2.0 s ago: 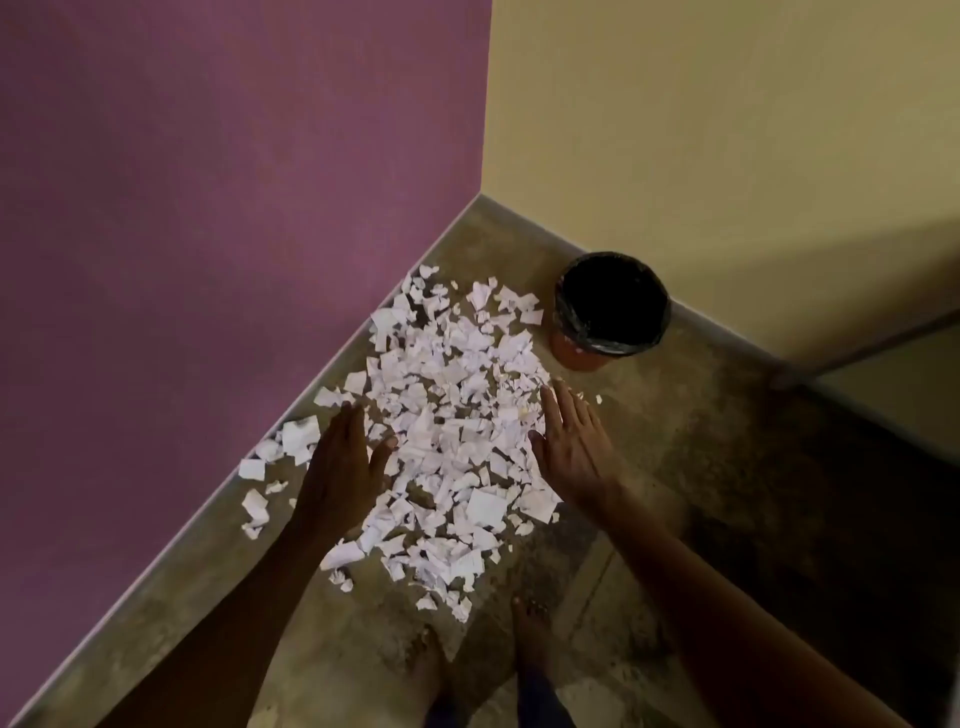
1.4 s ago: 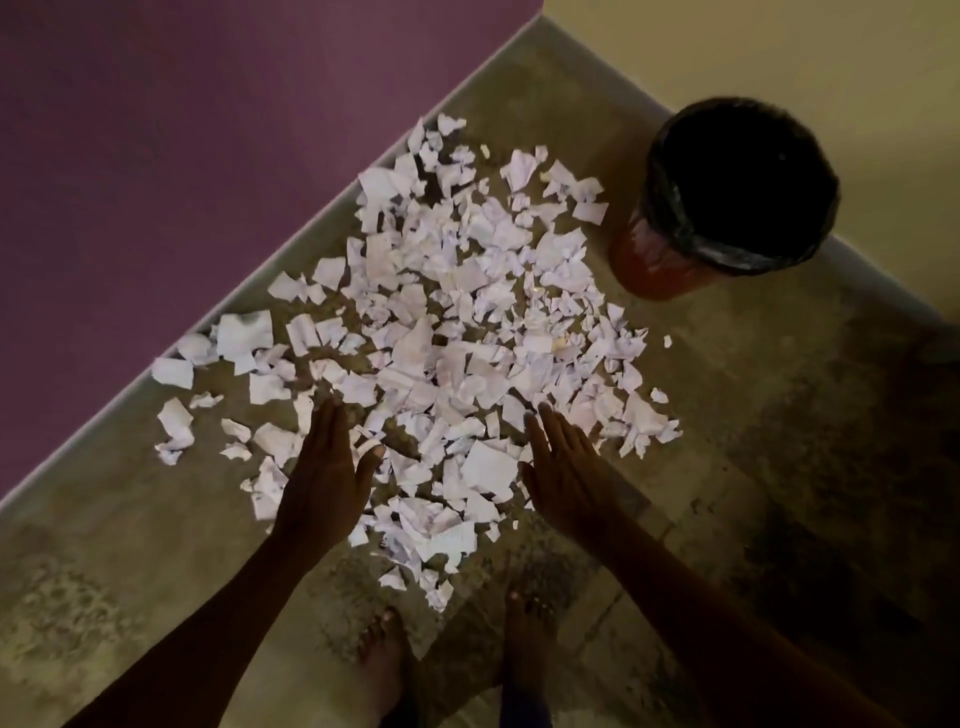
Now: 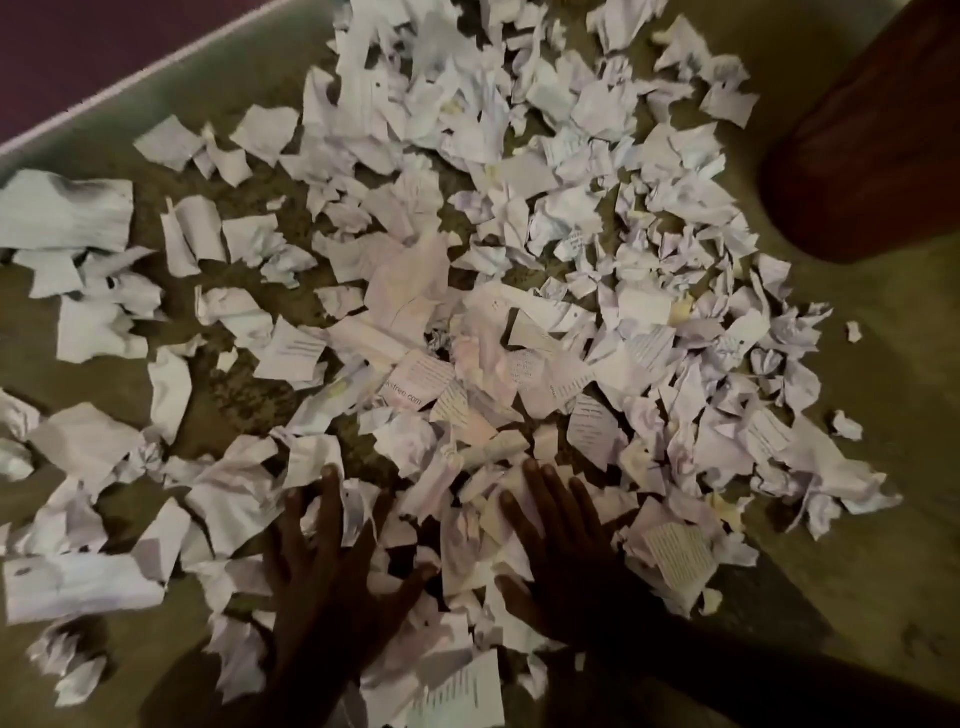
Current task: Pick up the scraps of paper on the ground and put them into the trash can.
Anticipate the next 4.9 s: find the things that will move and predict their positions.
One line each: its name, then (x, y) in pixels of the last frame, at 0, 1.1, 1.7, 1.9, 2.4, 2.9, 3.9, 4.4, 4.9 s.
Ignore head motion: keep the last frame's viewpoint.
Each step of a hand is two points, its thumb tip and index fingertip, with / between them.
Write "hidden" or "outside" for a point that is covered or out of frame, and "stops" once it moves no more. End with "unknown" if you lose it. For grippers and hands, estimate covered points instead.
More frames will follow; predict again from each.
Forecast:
handful of white paper scraps: hidden (452, 680) (427, 535) (442, 530) (634, 311) outside hidden hidden hidden
handful of white paper scraps: hidden (499, 548) (582, 461) (610, 460) (819, 326) outside hidden hidden hidden
left hand: (429, 570)/(386, 495) outside/(428, 567) (421, 584)/(405, 532) (459, 622)/(424, 545) (698, 280)/(648, 263) outside outside (706, 249)/(707, 254) (557, 483)/(496, 356)
right hand: (497, 569)/(508, 488) (524, 587)/(497, 496) (587, 496)/(590, 399) (607, 497)/(614, 404) (794, 355)/(779, 281) outside outside (865, 290)/(834, 303) (686, 519)/(734, 381)

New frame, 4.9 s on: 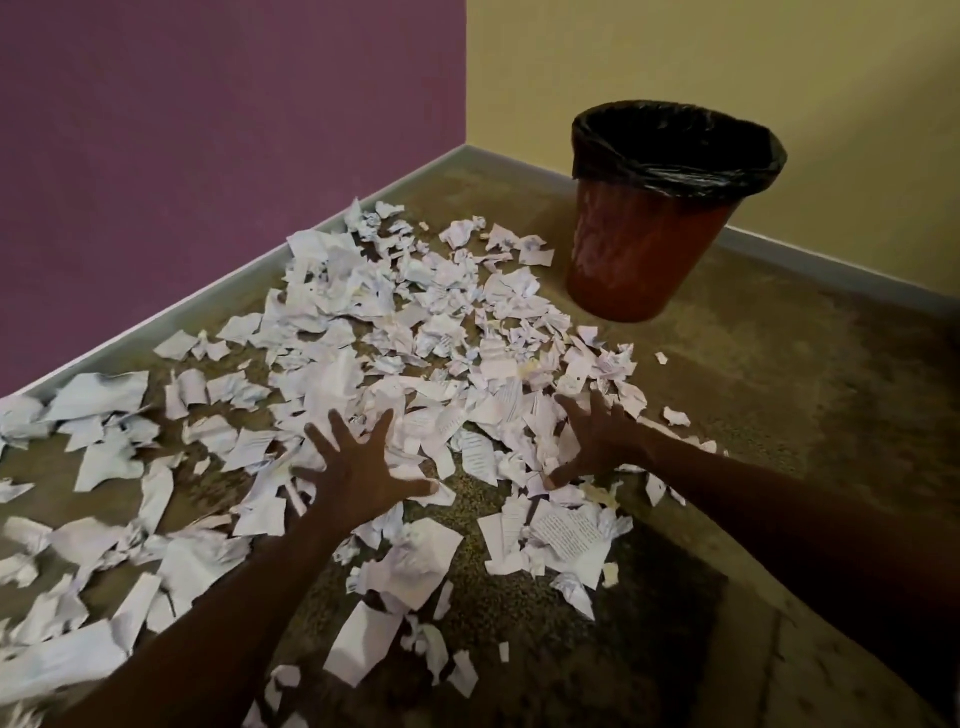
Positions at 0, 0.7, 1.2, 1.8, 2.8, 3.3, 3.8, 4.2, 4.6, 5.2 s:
handful of white paper scraps: (375, 450) (389, 446) (385, 394) (422, 247) (666, 96) hidden hidden hidden hidden hidden
handful of white paper scraps: (558, 438) (525, 430) (529, 410) (581, 268) (707, 105) hidden hidden hidden hidden hidden
handful of white paper scraps: (562, 537) (562, 537) (562, 537) (562, 537) (562, 537) (562, 537) (562, 537) (562, 537) (562, 537) (529, 545)
left hand: (443, 484)/(389, 409) (392, 481)/(393, 448) (396, 406)/(373, 372) (454, 260)/(400, 261) (691, 60)/(682, 87) (661, 20)/(628, 85) (565, 109)/(558, 173) (485, 252)/(485, 285) (479, 420)/(452, 412) (474, 659)/(431, 546)
right hand: (546, 489)/(558, 392) (506, 462)/(514, 435) (525, 424)/(536, 409) (569, 271)/(579, 269) (703, 97)/(708, 107) (700, 106)/(697, 117) (667, 126)/(650, 136) (581, 274)/(570, 292) (536, 532)/(524, 438) (532, 616)/(518, 497)

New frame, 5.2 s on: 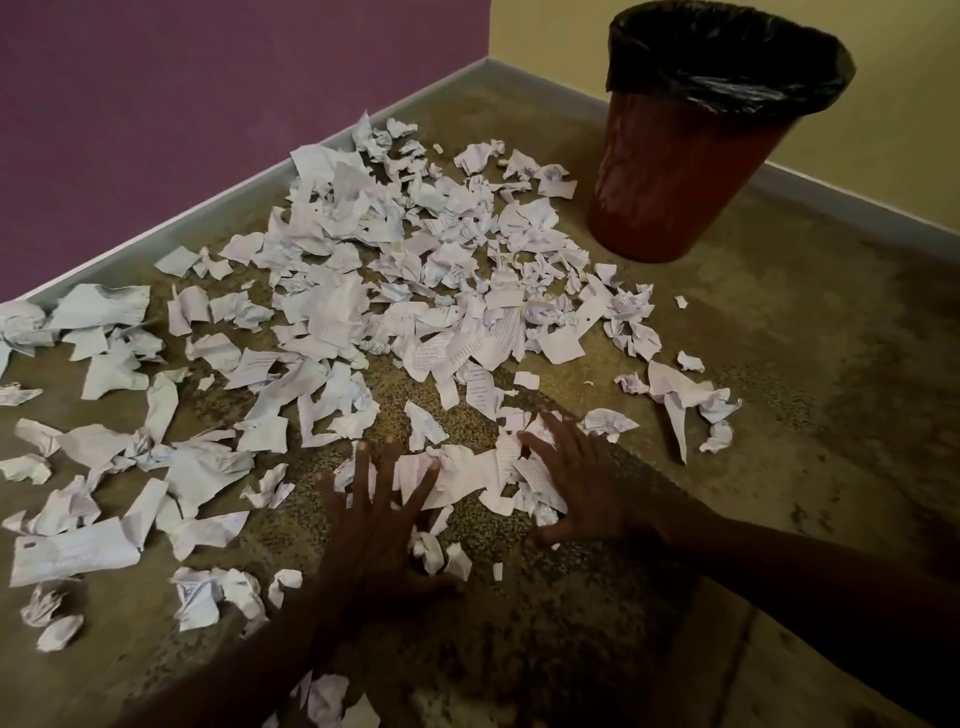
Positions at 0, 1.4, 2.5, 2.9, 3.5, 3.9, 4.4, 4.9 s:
handful of white paper scraps: (413, 480) (423, 365) hidden hidden hidden hidden hidden hidden
handful of white paper scraps: (528, 477) (530, 387) (660, 155) (709, 68) hidden hidden hidden hidden
small bunch of paper scraps: (682, 398) (682, 398) (682, 398) (682, 398) (682, 398) (682, 398) (662, 395) (659, 391)
left hand: (468, 575)/(431, 470) (423, 360)/(413, 347) unknown
right hand: (527, 541)/(521, 430) (518, 356)/(515, 355) unknown

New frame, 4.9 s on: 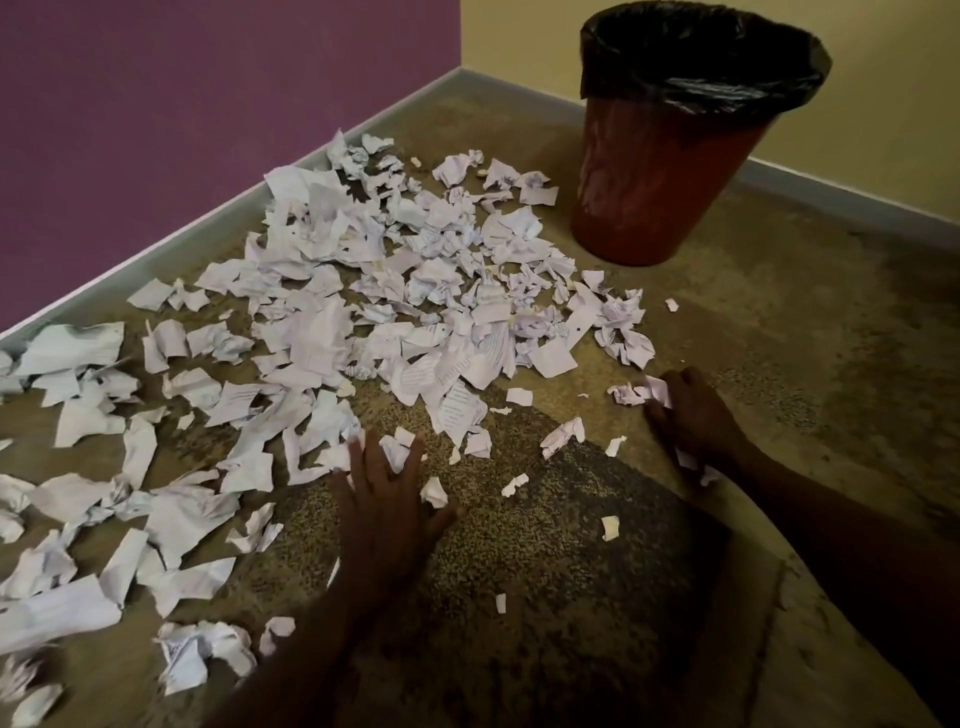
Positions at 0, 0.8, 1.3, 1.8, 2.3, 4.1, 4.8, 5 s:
small bunch of paper scraps: (393, 455) (429, 435) (437, 401) (415, 402) (445, 354) hidden hidden hidden
small bunch of paper scraps: (655, 398) (543, 429) (552, 428) (575, 402) (591, 330) hidden hidden hidden
left hand: (463, 503)/(419, 441) (484, 459)/(432, 408) (469, 417)/(451, 400) (415, 387)/(411, 388) (450, 308)/(459, 331) outside/(618, 27) (484, 322)/(492, 324) (483, 401)/(490, 406)
right hand: (650, 404)/(661, 388) (515, 464)/(532, 399) (539, 438)/(538, 411) (555, 405)/(566, 404) (567, 317)/(566, 315) outside (675, 329)/(691, 347) (694, 468)/(708, 407)

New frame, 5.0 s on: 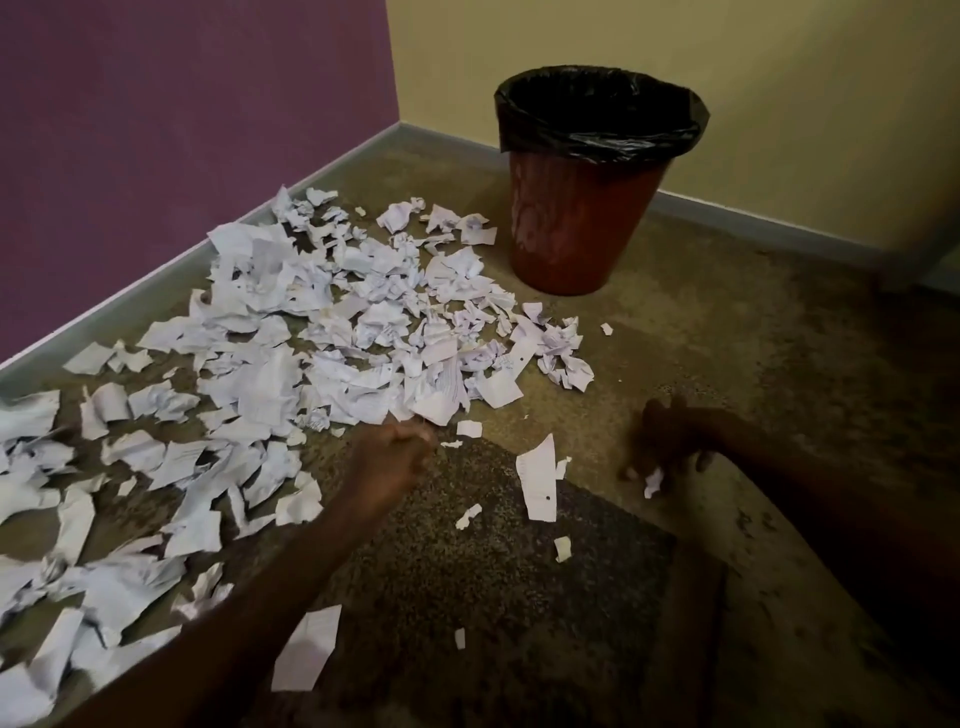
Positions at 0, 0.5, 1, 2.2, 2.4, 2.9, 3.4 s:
bunch of crumpled paper scraps: (468, 516) (456, 528) (445, 540) (398, 526) (385, 540) (431, 622) (424, 604)
left hand: (427, 437)/(435, 441) (478, 527)/(483, 526) (434, 540)/(451, 537) (432, 523)/(408, 498) (377, 485)/(388, 515) (467, 645)/(445, 629) (441, 589)/(438, 600)
right hand: (633, 482)/(645, 422) (607, 480)/(606, 477) (526, 477)/(549, 454) (388, 546)/(386, 481) (484, 498)/(490, 473) (572, 556)/(565, 562) (508, 455)/(497, 465)

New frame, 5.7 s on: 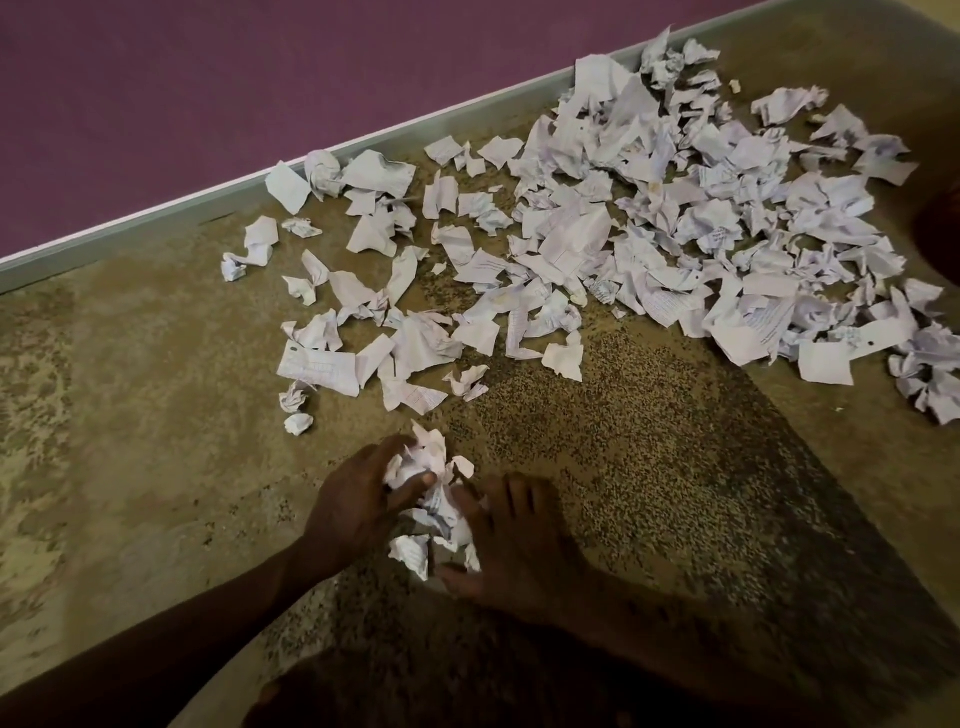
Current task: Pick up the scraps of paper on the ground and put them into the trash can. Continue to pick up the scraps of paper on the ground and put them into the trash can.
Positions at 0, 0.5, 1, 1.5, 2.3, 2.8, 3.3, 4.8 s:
bunch of crumpled paper scraps: (420, 473) (418, 513) (389, 514) (392, 499) (474, 493) (359, 447) (298, 400) outside
bunch of printed paper scraps: (454, 525) (444, 512) (434, 479) (510, 424) (532, 431) (521, 426) (519, 438) outside
left hand: (431, 476)/(416, 436) (421, 472)/(413, 458) (423, 537)/(384, 458) (405, 494)/(394, 493) (490, 500)/(465, 469) (340, 425)/(357, 407) (334, 397)/(284, 389) outside
right hand: (434, 562)/(463, 489) (431, 543)/(422, 457) (461, 477)/(443, 460) (522, 420)/(525, 416) (540, 433)/(549, 431) (528, 430)/(539, 427) (524, 435)/(537, 439) outside

